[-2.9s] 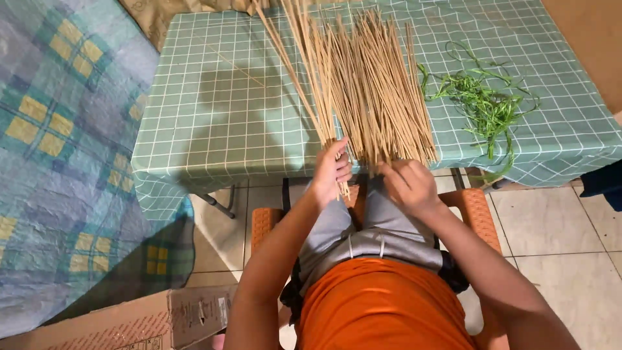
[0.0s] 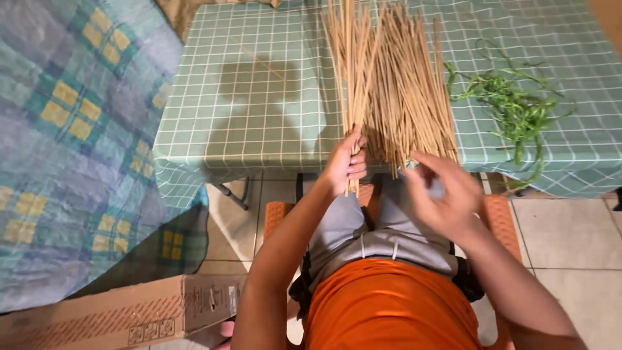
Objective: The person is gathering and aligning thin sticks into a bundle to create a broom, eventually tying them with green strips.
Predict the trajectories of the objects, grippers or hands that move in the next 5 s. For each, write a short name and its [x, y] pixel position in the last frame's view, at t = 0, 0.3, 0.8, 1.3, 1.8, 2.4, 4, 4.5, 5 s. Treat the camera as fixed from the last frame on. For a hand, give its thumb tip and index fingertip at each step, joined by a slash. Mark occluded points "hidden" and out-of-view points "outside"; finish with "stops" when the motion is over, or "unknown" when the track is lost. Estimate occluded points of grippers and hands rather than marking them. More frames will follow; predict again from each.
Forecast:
bundle of thin wooden sticks: [356, 87] [346, 85] [335, 84] [325, 87] [336, 87] [331, 92] [325, 87] [318, 86] [319, 91]
left hand: [359, 125]/[363, 145] [356, 122]/[356, 145] [352, 125]/[354, 146] [348, 124]/[354, 141] [352, 125]/[359, 148] [357, 127]/[363, 155] [350, 125]/[353, 150] [344, 125]/[350, 161] [346, 126]/[349, 154]
right hand: [413, 173]/[420, 160] [386, 166]/[388, 150] [402, 153]/[401, 155] [367, 197]/[368, 198] [372, 203]/[374, 198] [374, 198]/[383, 192] [398, 177]/[398, 167] unknown

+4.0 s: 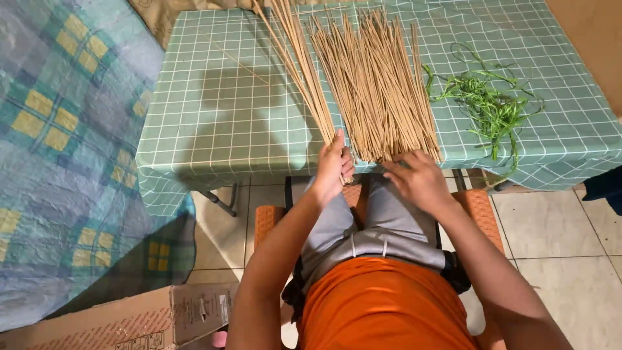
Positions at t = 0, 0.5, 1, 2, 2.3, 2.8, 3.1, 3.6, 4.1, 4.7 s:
bundle of thin wooden sticks: [312, 89] [305, 89] [306, 94] [328, 90] [339, 93] [316, 94] [331, 93] [314, 98] [367, 94] [358, 93]
left hand: [339, 126]/[342, 150] [333, 127]/[340, 162] [334, 127]/[338, 155] [350, 132]/[361, 145] [361, 136]/[361, 154] [343, 134]/[351, 140] [355, 136]/[360, 163] [369, 151]/[367, 161] [385, 171]/[375, 183] [373, 150]/[367, 160]

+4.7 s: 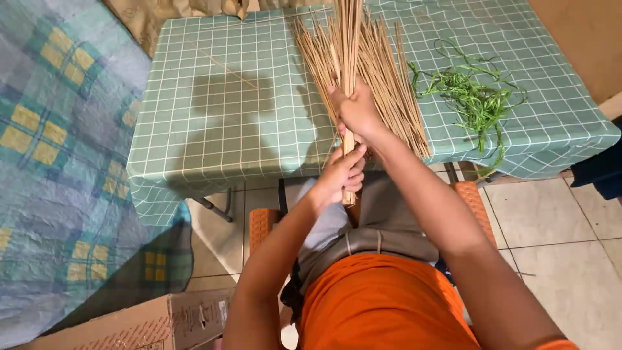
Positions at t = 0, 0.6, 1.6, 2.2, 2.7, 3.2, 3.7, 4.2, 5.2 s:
bundle of thin wooden sticks: [348, 89] [315, 85] [312, 85] [307, 89] [299, 88] [297, 90] [302, 92] stops
left hand: [366, 145]/[360, 155] [335, 128]/[334, 139] [335, 124]/[342, 139] [333, 124]/[330, 143] [326, 122]/[325, 139] [325, 122]/[323, 139] [329, 126]/[328, 142] stops
right hand: [331, 85]/[334, 79] [381, 147]/[370, 140] [356, 176]/[356, 170] [399, 173]/[382, 165] [393, 178]/[376, 176] [410, 170]/[384, 160] [403, 166]/[375, 162] [402, 166]/[369, 159] [402, 166]/[386, 163]

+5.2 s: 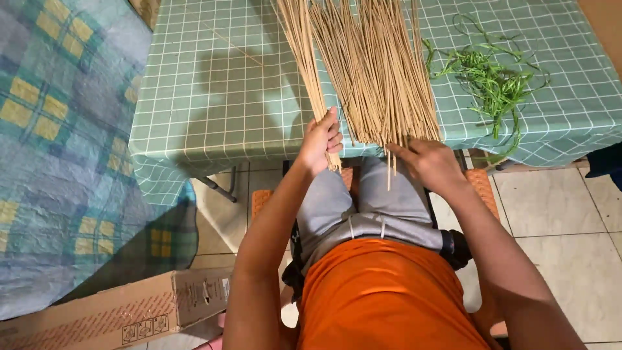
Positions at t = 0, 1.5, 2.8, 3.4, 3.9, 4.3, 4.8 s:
bundle of thin wooden sticks: [309, 73] [301, 68] [330, 69] [341, 75] [317, 71] [314, 71] [291, 71]
left hand: [335, 108]/[333, 126] [338, 102]/[342, 123] [361, 117]/[358, 138] [362, 114]/[359, 141] [342, 104]/[334, 128] [342, 107]/[337, 130] [321, 99]/[324, 119]
right hand: [409, 153]/[393, 149] [362, 158]/[355, 146] [364, 190]/[353, 185] [358, 188]/[367, 153] [392, 140]/[390, 140] [402, 134]/[402, 139] [407, 142]/[406, 151]

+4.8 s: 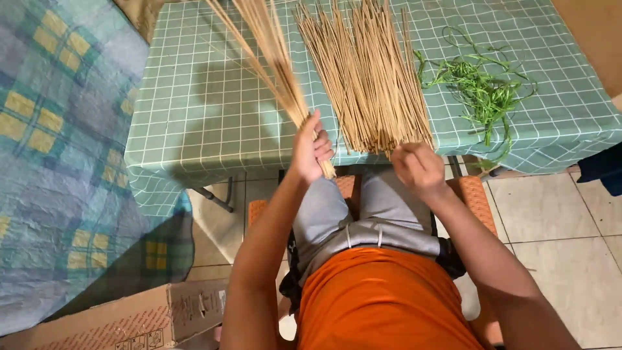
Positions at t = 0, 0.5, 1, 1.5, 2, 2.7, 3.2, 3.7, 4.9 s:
bundle of thin wooden sticks: [286, 83] [325, 85] [328, 86] [290, 81] [292, 84] [292, 84] [301, 85] [321, 82] [280, 74]
left hand: [316, 109]/[319, 128] [352, 129]/[352, 146] [357, 126]/[350, 152] [327, 117]/[320, 139] [327, 116]/[322, 139] [337, 115]/[348, 124] [334, 115]/[336, 136] [351, 127]/[341, 146] [327, 122]/[319, 144]
right hand: [400, 149]/[400, 158] [351, 194]/[354, 198] [351, 193]/[358, 184] [402, 160]/[399, 145] [412, 140]/[412, 146] [363, 171]/[367, 175] [350, 188]/[348, 174] [344, 197]/[348, 177] [360, 154]/[360, 153]

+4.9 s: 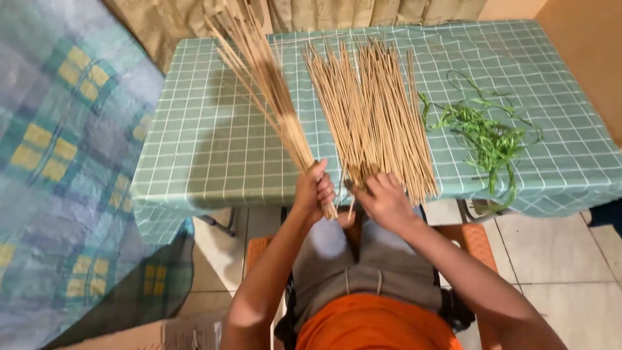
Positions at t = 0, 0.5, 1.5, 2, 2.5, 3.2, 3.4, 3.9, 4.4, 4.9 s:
bundle of thin wooden sticks: [282, 115] [316, 169] [324, 102] [322, 99] [308, 104] [306, 103] [306, 105] [317, 110] [336, 110] [322, 110]
left hand: [326, 159]/[318, 180] [338, 220]/[325, 244] [356, 146]/[337, 159] [349, 142]/[340, 165] [336, 146]/[331, 162] [334, 139]/[328, 157] [336, 142]/[328, 158] [341, 142]/[347, 154] [358, 153]/[361, 168] [345, 143]/[350, 162]
right hand: [357, 190]/[356, 189] [381, 258]/[389, 249] [351, 231]/[345, 199] [368, 206]/[371, 189] [340, 194]/[338, 181] [375, 190]/[368, 175] [381, 190]/[377, 180] [393, 188]/[392, 198] [360, 214]/[358, 214] [354, 209]/[358, 193]

